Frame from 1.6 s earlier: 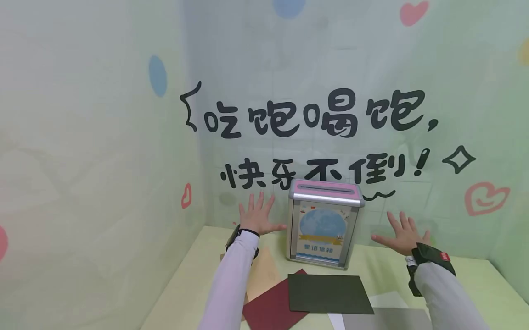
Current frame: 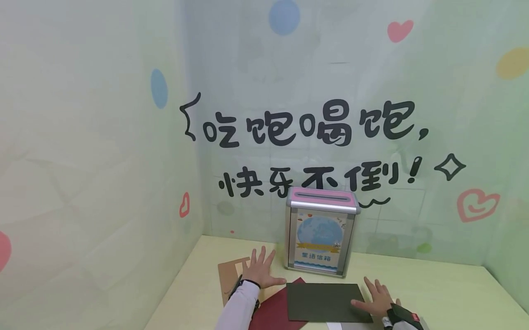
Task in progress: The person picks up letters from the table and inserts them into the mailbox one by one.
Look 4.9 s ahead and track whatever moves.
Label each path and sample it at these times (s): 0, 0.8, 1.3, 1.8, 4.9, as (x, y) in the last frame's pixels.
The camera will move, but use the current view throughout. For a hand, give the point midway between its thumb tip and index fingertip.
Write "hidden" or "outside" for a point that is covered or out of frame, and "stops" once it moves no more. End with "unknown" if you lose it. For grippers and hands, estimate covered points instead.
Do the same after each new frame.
left hand: (275, 262) (283, 202) (296, 196) (299, 201) (299, 199)
right hand: (352, 284) (344, 294) stops

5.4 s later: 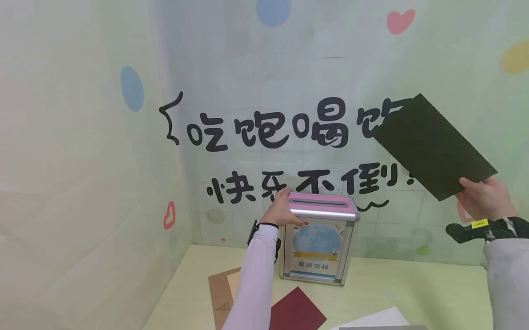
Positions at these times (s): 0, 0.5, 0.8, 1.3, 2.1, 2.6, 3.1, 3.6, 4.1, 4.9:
dark green envelope: hidden (390, 155) (378, 163) (375, 170) (353, 170) (339, 174) (332, 182) (324, 191) (318, 196) hidden

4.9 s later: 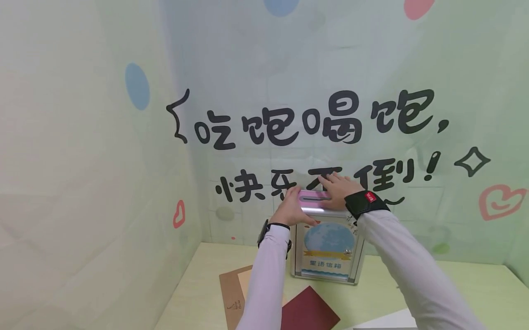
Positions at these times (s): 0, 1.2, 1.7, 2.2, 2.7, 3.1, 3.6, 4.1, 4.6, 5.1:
right hand: (313, 190) (353, 198) (387, 201) (401, 213) (388, 238) (378, 262) (381, 287) (382, 308) (384, 324) outside

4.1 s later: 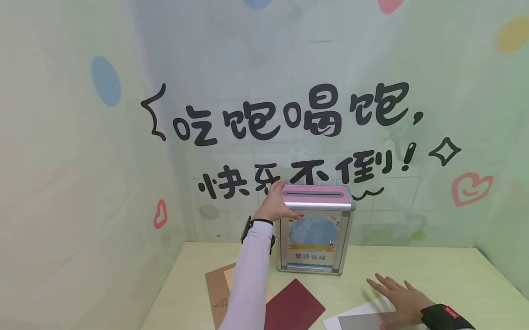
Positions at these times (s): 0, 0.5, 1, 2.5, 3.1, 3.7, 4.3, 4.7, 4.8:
gray envelope: (379, 323) (379, 323) (378, 322) (393, 316) (398, 309) (393, 289) (387, 262) (386, 245) (384, 241)
right hand: (364, 296) (366, 310) (368, 317) (384, 302) (387, 288) (385, 269) (382, 246) (382, 229) (381, 225)

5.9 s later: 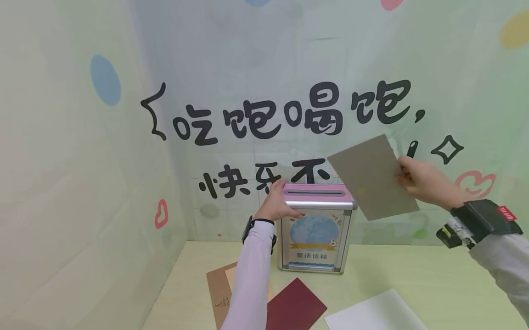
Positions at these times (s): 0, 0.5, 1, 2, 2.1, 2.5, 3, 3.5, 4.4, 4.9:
gray envelope: (374, 178) (382, 157) (369, 142) (331, 145) (329, 147) (326, 153) (322, 168) (318, 179) hidden hidden
right hand: (389, 178) (393, 159) (377, 145) (340, 148) (338, 150) (334, 154) (331, 168) (329, 180) (324, 187) (321, 195)

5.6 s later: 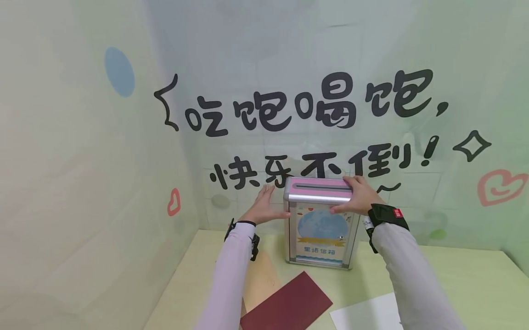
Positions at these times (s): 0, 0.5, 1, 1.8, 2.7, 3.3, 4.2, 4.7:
brown kraft envelope: (230, 286) (230, 286) (230, 286) (234, 288) (232, 286) (226, 266) (217, 200) (216, 166)
left hand: (277, 198) (250, 217) (236, 245) (228, 267) (219, 255) (209, 235) (189, 186) (185, 166)

